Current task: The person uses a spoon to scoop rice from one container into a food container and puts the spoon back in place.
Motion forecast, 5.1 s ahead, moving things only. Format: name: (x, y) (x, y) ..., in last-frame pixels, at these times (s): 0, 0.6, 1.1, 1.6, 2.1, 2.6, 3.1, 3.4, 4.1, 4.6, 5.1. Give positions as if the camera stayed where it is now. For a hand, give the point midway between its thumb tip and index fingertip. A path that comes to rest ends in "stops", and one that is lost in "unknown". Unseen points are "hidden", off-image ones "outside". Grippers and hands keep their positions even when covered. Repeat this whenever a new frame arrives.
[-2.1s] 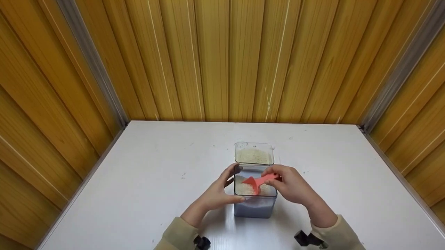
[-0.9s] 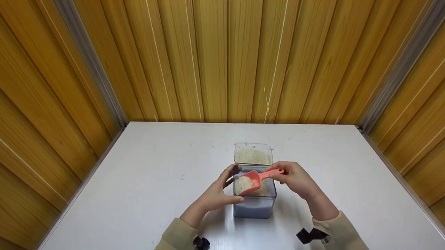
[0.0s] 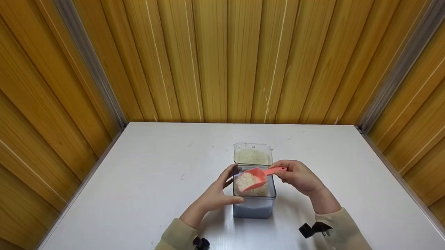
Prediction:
pink plastic scoop: (261, 176) (264, 169) (271, 148) (267, 151) (270, 153) (278, 151) (280, 144) (273, 154) (265, 178) (260, 181) (257, 183)
right hand: (274, 175) (280, 168) (287, 154) (281, 154) (283, 155) (287, 154) (295, 149) (290, 156) (276, 178) (269, 182) (266, 183)

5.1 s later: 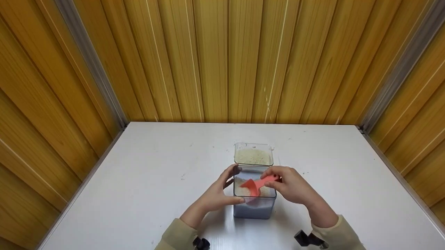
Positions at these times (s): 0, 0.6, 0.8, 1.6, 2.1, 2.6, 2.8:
pink plastic scoop: (258, 184) (257, 183) (257, 182) (261, 178) (267, 168) (272, 149) (272, 153)
right hand: (266, 184) (267, 182) (269, 180) (275, 175) (282, 167) (288, 154) (288, 155)

